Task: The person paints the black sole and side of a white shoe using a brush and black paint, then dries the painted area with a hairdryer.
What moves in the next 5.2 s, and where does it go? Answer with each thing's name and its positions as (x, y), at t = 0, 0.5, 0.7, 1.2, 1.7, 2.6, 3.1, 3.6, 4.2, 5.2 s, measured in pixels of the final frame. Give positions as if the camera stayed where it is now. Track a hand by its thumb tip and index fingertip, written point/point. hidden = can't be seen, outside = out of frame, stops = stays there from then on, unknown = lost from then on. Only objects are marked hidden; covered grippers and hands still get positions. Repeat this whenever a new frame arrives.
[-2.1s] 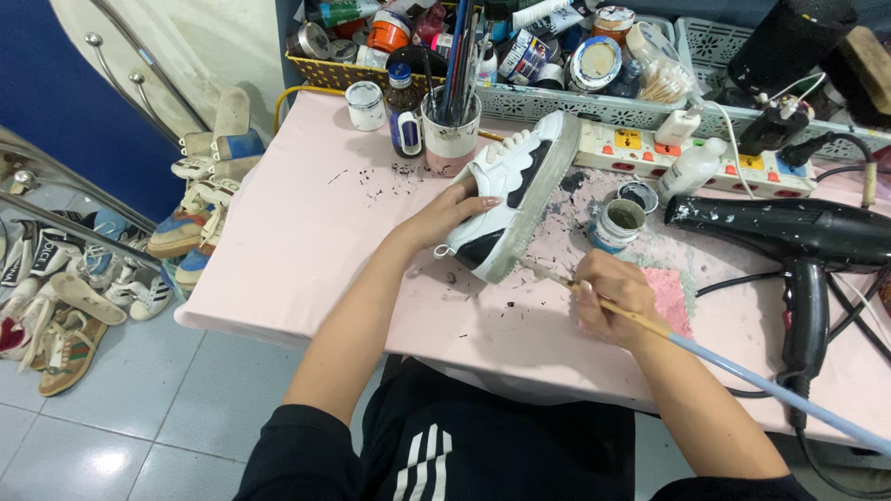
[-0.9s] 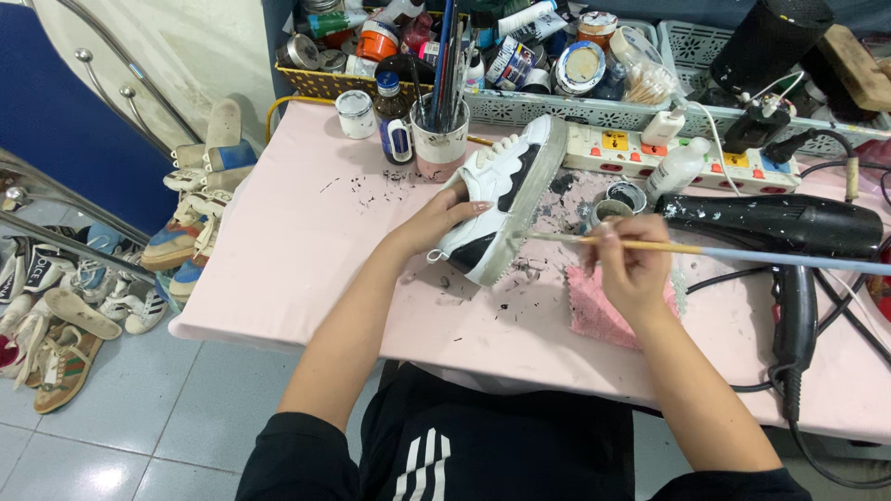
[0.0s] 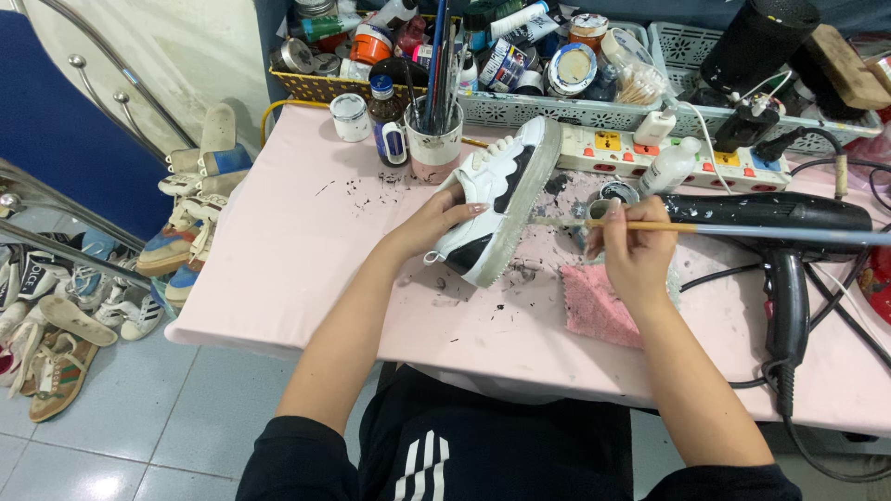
long paintbrush with blue and wood handle: (703, 228) (720, 226) (790, 221) (685, 196) (701, 197) (701, 192) (728, 216) (682, 287) (666, 319) (677, 282)
left hand: (481, 209)/(484, 190) (482, 210)/(484, 190) (468, 194)/(479, 196) (484, 212)/(492, 202) (482, 222)/(491, 217) (483, 234)/(495, 221) stops
right hand: (613, 207)/(622, 220) (631, 200)/(640, 211) (730, 188)/(726, 204) (629, 202)/(640, 210) (638, 198)/(645, 208) (643, 200)/(648, 209) (633, 215)/(640, 219) (571, 255)/(591, 252) (560, 274)/(577, 270) (560, 258)/(581, 253)

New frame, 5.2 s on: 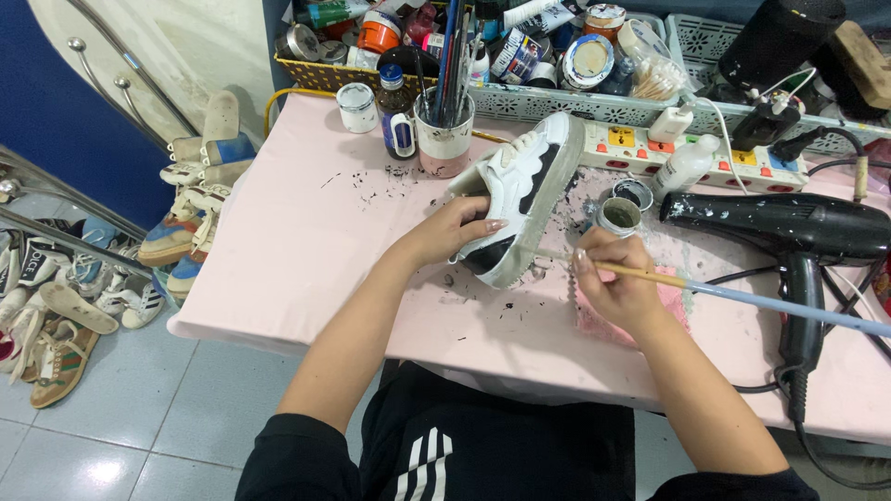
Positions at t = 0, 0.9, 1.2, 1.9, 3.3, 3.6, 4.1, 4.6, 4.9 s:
long paintbrush with blue and wood handle: (693, 285) (680, 295) (710, 271) (707, 284) (761, 258) (734, 251) (641, 316) (628, 316) (628, 316)
black hairdryer: (791, 239) (791, 239) (791, 239) (791, 239) (791, 239) (791, 239) (791, 239) (797, 232) (826, 222)
right hand: (572, 258)/(595, 253) (581, 240)/(601, 235) (584, 246)/(606, 244) (595, 228)/(615, 229) (654, 207)/(671, 208) (627, 224)/(643, 224) (620, 288)/(617, 277) (776, 278)/(813, 278) (795, 279)/(818, 273)

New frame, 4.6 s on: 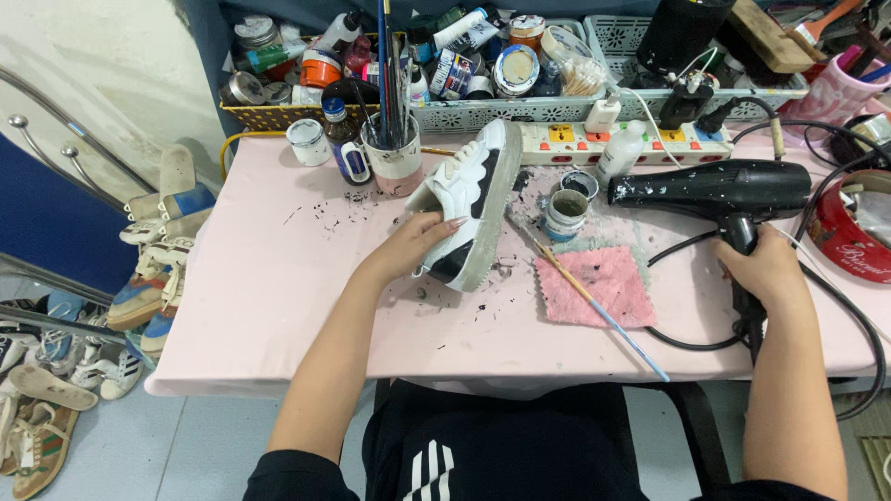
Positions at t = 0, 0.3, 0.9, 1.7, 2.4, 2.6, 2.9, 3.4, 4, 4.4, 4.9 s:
black hairdryer: (729, 200) (751, 188) (637, 215) (637, 237) (645, 219) (670, 184) (678, 169) (693, 112) (682, 72) (662, 87) (734, 119)
left hand: (456, 225)/(462, 232) (457, 227)/(461, 228) (461, 230)/(459, 241) (459, 230)/(459, 239) (455, 229)/(461, 225) (451, 224)/(455, 214) (440, 216)/(450, 212) (440, 213)/(448, 212) (447, 212)/(452, 209) (445, 207)/(450, 205) (440, 208)/(438, 196)
right hand: (718, 245)/(750, 240) (734, 243)/(753, 235) (647, 263)/(665, 241) (641, 278)/(655, 248) (647, 261)/(665, 236) (666, 243)/(684, 225) (677, 238)/(695, 216) (688, 199)/(706, 173) (679, 161)/(698, 136) (666, 178)/(681, 156) (726, 195)/(750, 191)

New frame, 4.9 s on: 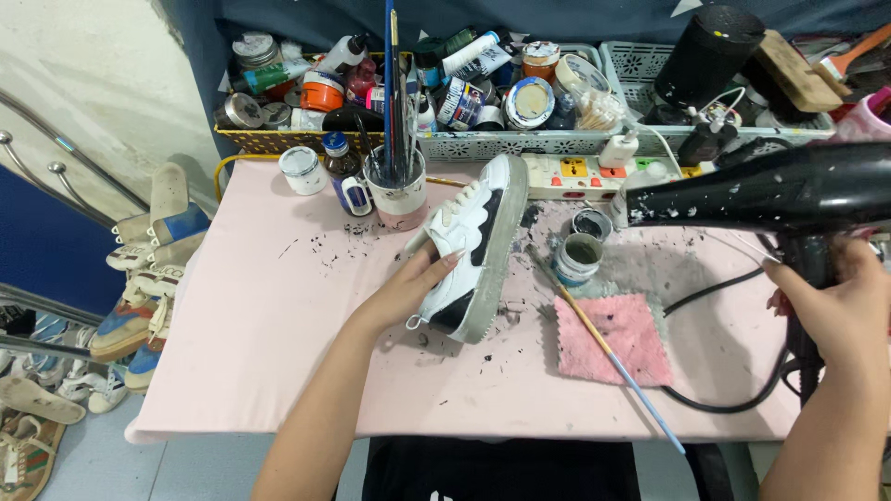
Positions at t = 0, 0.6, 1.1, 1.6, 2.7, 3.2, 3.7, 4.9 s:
white and black sneaker: (472, 248) (474, 253) (451, 273) (434, 313) (548, 271) (480, 271) (477, 294) (475, 286)
long paintbrush with blue and wood handle: (607, 351) (607, 351) (606, 371) (650, 387) (772, 383) (800, 364) (670, 236) (692, 240)
black hairdryer: (791, 199) (777, 291) stops
left hand: (454, 257)/(453, 238) (468, 309)/(457, 282) (407, 335)/(397, 315) (403, 351)/(386, 339) (476, 228)/(524, 226) (467, 275)/(478, 254) (499, 329)/(460, 312) (447, 252)/(463, 252)
right hand: (769, 264)/(797, 263) (685, 300)/(706, 276) (582, 349)/(591, 335) (628, 339)/(627, 331) (775, 336)/(747, 339) (724, 293)/(719, 285) (614, 257)/(627, 262) (622, 249)/(629, 264)

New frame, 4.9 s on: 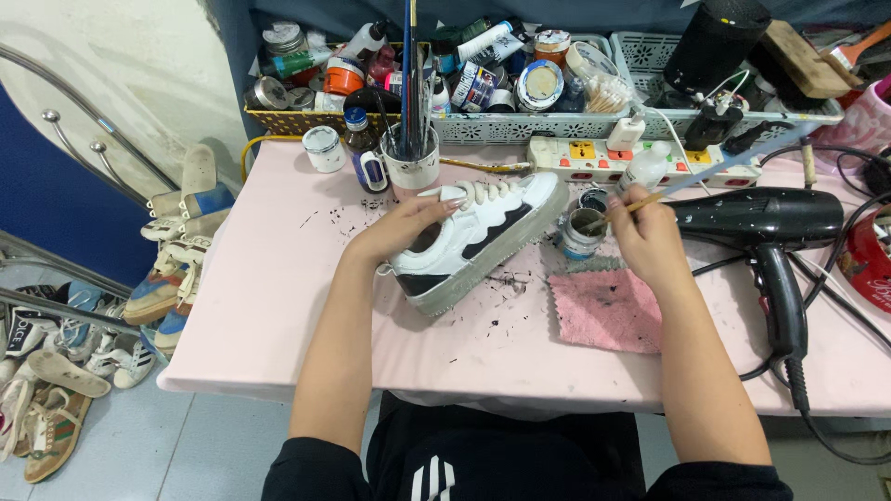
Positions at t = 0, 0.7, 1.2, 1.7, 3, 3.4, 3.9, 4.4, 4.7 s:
long paintbrush with blue and wood handle: (678, 186) (675, 240) (653, 305) (637, 315) (654, 313) (663, 301) (656, 299) (666, 300) (653, 301)
left hand: (451, 206)/(465, 209) (453, 208)/(451, 220) stops
right hand: (614, 199)/(621, 214) (579, 234)/(594, 238) (557, 265)/(570, 263) (551, 273)/(564, 266) (559, 262)/(572, 265) (565, 251)/(585, 250) stops

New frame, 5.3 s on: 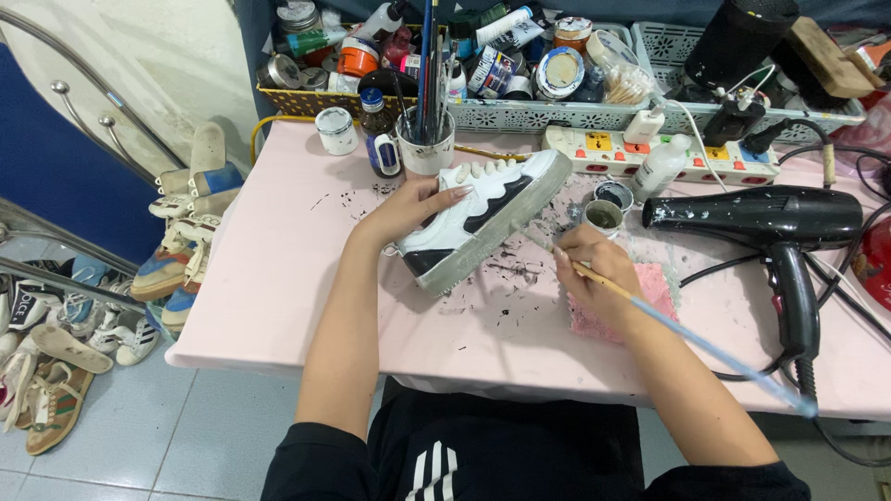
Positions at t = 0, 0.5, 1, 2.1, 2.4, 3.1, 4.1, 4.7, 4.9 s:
long paintbrush with blue and wood handle: (642, 305) (629, 324) (627, 327) (772, 253) (695, 203) (715, 247) (613, 336) (633, 316) (627, 319)
right hand: (559, 251)/(563, 258) (547, 268)/(562, 284) (548, 268)/(560, 283) (684, 202)/(695, 213) (637, 206)/(649, 209) (610, 225)/(622, 236) (533, 270)/(543, 279) (542, 268)/(555, 269) (538, 272)/(549, 273)

